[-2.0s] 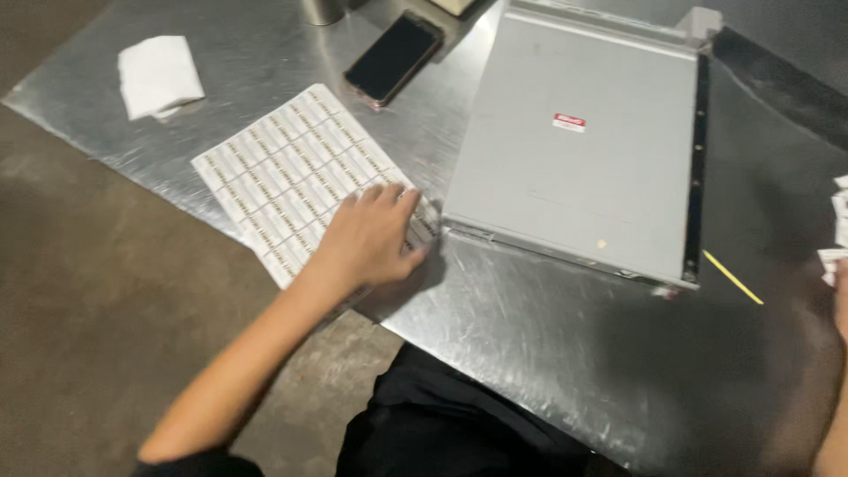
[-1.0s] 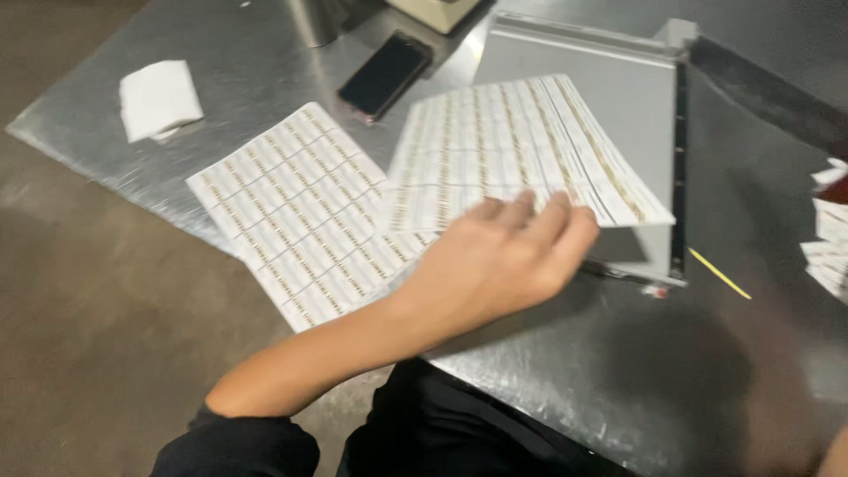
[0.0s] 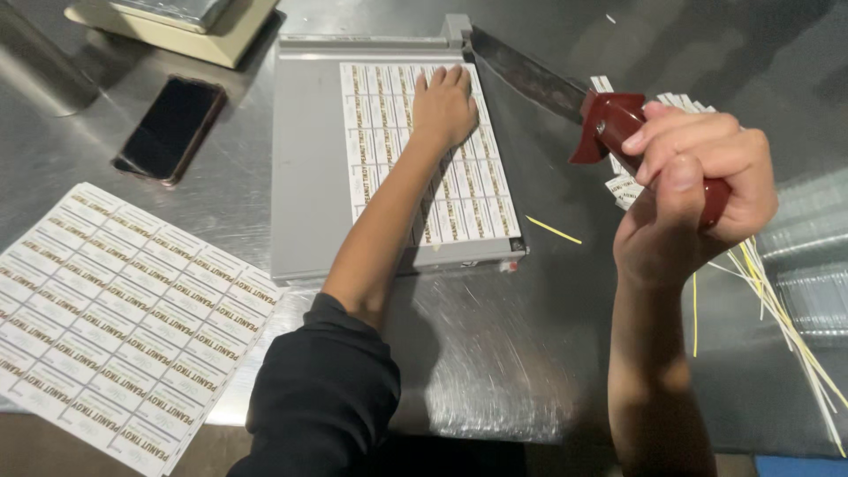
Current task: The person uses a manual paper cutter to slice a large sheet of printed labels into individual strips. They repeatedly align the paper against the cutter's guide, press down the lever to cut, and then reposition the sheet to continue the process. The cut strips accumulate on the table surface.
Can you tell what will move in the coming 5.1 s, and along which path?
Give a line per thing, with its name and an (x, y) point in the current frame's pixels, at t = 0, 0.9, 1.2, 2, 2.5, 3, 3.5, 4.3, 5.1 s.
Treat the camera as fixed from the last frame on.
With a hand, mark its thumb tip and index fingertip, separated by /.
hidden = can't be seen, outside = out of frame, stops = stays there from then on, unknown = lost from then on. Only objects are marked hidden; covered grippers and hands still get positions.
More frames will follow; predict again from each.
printed label sheet: (427, 154) (432, 134) (434, 135) (433, 131) (432, 130) (432, 126) (430, 133) (392, 120) (391, 109)
paper cutter blade arm with red handle: (607, 125) (607, 139) (597, 163) (570, 220) (562, 232) (549, 244) (615, 152) (606, 137) (608, 139)
left hand: (471, 100)/(463, 71) (475, 82)/(468, 52) (477, 80)/(469, 51) (477, 77)/(469, 49) (478, 77)/(469, 48) (479, 75)/(467, 43) (480, 86)/(449, 54) (474, 108)/(459, 72) unknown
right hand: (685, 159)/(675, 169) (669, 195)/(667, 200) (639, 238)/(637, 235) (569, 301)/(576, 306) (549, 307)/(568, 317) (547, 322)/(551, 331) (641, 200)/(671, 195) (634, 156)/(645, 147) (636, 162)/(650, 160)

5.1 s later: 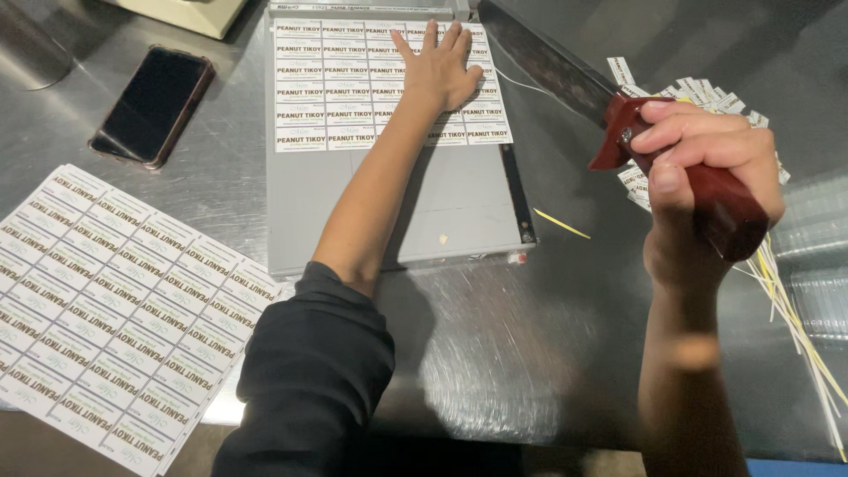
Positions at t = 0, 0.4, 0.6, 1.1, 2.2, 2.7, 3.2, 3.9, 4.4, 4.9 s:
printed label sheet: (389, 91) (389, 85) (389, 85) (389, 83) (389, 83) (387, 82) (387, 81) (384, 147) (430, 121) (427, 112)
paper cutter blade arm with red handle: (627, 130) (624, 137) (613, 148) (593, 179) (572, 210) (565, 216) (546, 240) (620, 139) (625, 130) (624, 131)
right hand: (663, 158)/(676, 154) (657, 168)/(669, 161) (639, 191)/(653, 179) (605, 231)/(616, 219) (561, 272)/(583, 258) (554, 276)/(573, 267) (525, 297)/(544, 282) (654, 157)/(675, 148) (652, 162)/(673, 145) (643, 165)/(669, 153)

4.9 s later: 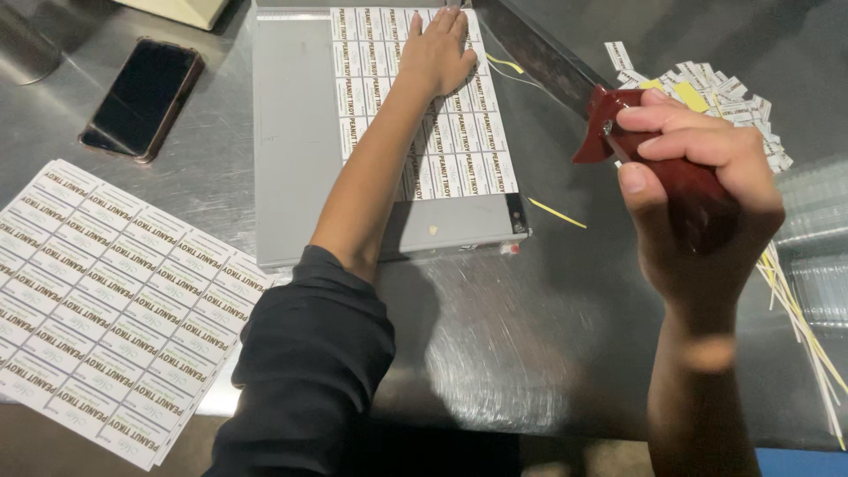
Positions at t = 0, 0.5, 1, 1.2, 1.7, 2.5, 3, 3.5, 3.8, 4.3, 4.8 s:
printed label sheet: (421, 103) (422, 103) (423, 101) (423, 102) (424, 102) (425, 98) (423, 96) (421, 102) (374, 133) (371, 109) (366, 91)
paper cutter blade arm with red handle: (608, 123) (608, 121) (580, 172) (574, 185) (563, 200) (550, 223) (546, 227) (574, 196) (608, 113) stops
thin white paper trimmings: (517, 78) (517, 78) (517, 78) (517, 78) (517, 78) (517, 78) (517, 78) (517, 78) (517, 78) (517, 78) (526, 169)
left hand: (470, 52)/(459, 12) (471, 52)/(460, 14) (470, 50)/(458, 11) (471, 50)/(458, 11) (471, 50)/(458, 11) (473, 47)/(459, 7) (471, 44)/(459, 7) (469, 52)/(429, 11) (460, 140)/(470, 89) (439, 87)/(420, 49) (437, 78)/(430, 42)
right hand: (628, 158)/(655, 146) (633, 158)/(658, 141) (586, 227)/(607, 210) (570, 236)/(589, 223) (552, 257)/(574, 248) (533, 285)/(551, 274) (529, 301)/(549, 281) (579, 268)/(608, 236) (649, 153)/(692, 114) (514, 116)/(531, 117) (590, 211)/(561, 176)

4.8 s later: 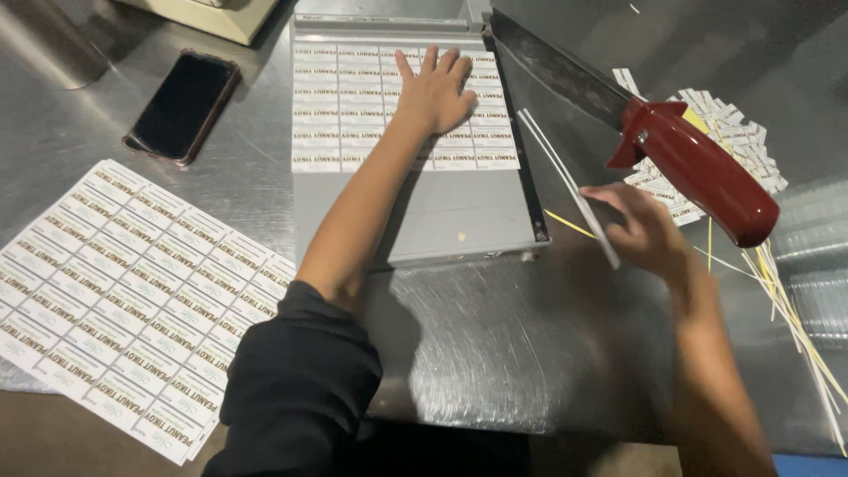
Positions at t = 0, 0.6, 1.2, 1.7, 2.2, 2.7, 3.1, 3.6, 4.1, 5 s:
printed label sheet: (401, 106) (410, 90) (411, 87) (412, 87) (412, 92) (411, 92) (411, 93) (412, 91) (414, 91) (378, 146)
paper cutter blade arm with red handle: (644, 133) (661, 132) (647, 146) (631, 167) (617, 191) (606, 207) (598, 216) (590, 226) (578, 241) (641, 131)
thin white paper trimmings: (567, 183) (585, 175) (585, 175) (585, 175) (585, 175) (585, 175) (585, 175) (585, 175) (585, 175) hidden
left hand: (470, 96)/(464, 62) (499, 66)/(489, 30) (498, 62)/(487, 28) (498, 62)/(487, 26) (497, 65)/(485, 30) (496, 66)/(485, 32) (496, 67)/(486, 31) (498, 67)/(486, 33) (499, 68)/(487, 32) (444, 159)/(434, 116)
right hand: (618, 226)/(590, 191) (690, 207)/(756, 159) (666, 217)/(729, 182) (648, 236)/(698, 211) (625, 257)/(671, 243) (604, 273)/(645, 263) (592, 277)/(633, 270) (580, 288)/(618, 280) (565, 307)/(594, 290) (512, 109)/(522, 80)

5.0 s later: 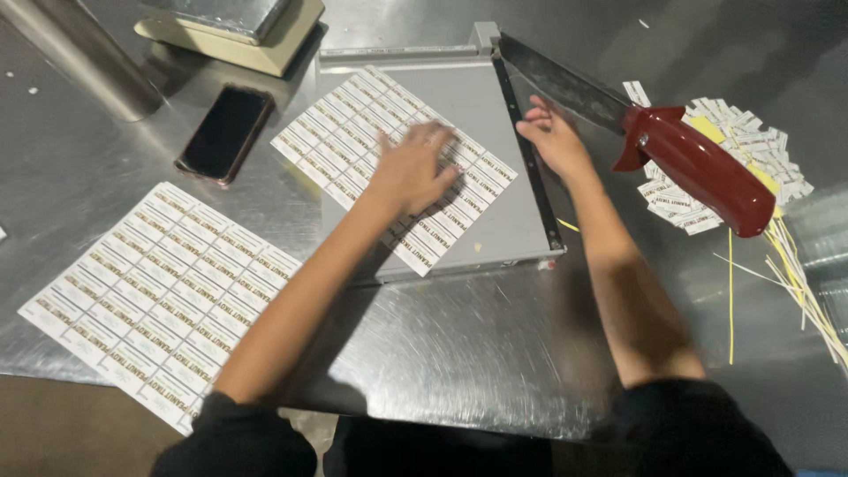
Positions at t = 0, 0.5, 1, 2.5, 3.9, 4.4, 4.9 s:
printed label sheet: (395, 166) (409, 182) (412, 180) (412, 175) (439, 135) (450, 119) (450, 115)
paper cutter blade arm with red handle: (647, 135) (647, 135) (647, 135) (647, 135) (606, 129) (608, 139) (604, 141)
thin white paper trimmings: hidden hidden (568, 205) (575, 190) (703, 299) stops
left hand: (454, 175)/(446, 137) (445, 195)/(415, 146) (447, 195)/(423, 149) (449, 192)/(430, 148) (482, 132)/(489, 121) (485, 95)/(475, 62) (484, 89)/(475, 57)
right hand: (520, 128)/(529, 101) (502, 101)/(513, 104) (535, 153)/(541, 149) (583, 256)/(578, 231) (661, 151)/(668, 147) (675, 172)/(679, 184) (667, 177)/(669, 188)

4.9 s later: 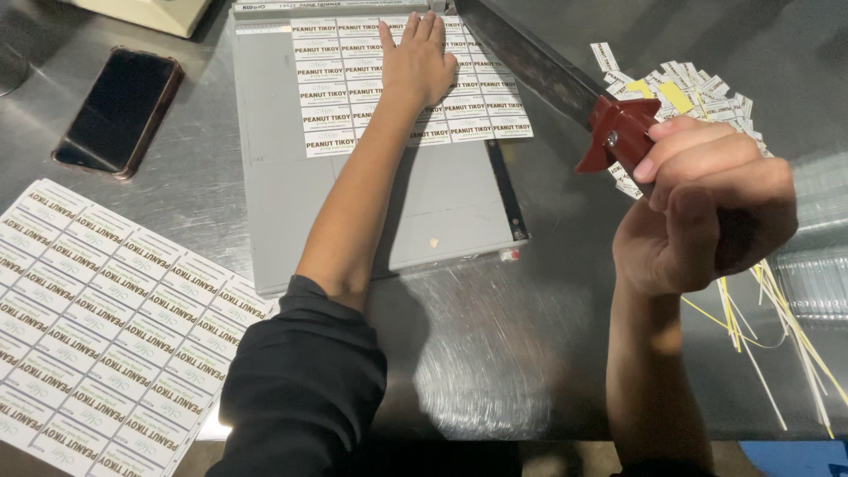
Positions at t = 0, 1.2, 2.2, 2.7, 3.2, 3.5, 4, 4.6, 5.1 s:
printed label sheet: (408, 83) (408, 82) (407, 81) (408, 80) (408, 79) (403, 79) (400, 84) (435, 80) (440, 78)
paper cutter blade arm with red handle: (613, 133) (583, 181) (567, 200) (557, 217) (551, 225) (552, 227) (616, 123) (608, 122) (607, 127)
left hand: (447, 54)/(434, 15) (448, 52)/(433, 15) (449, 52)/(433, 13) (448, 54)/(434, 15) (448, 52)/(434, 12) (448, 51)/(434, 12) (426, 54)/(412, 20) (447, 58)/(427, 22) (452, 55)/(433, 18)
right hand: (696, 182)/(692, 192) (616, 254)/(620, 263) (576, 267)/(585, 263) (561, 274)/(571, 281) (548, 280)/(559, 289) (546, 282)/(558, 290) (665, 158)/(704, 134) (634, 167)/(660, 133) (629, 166)/(656, 140)

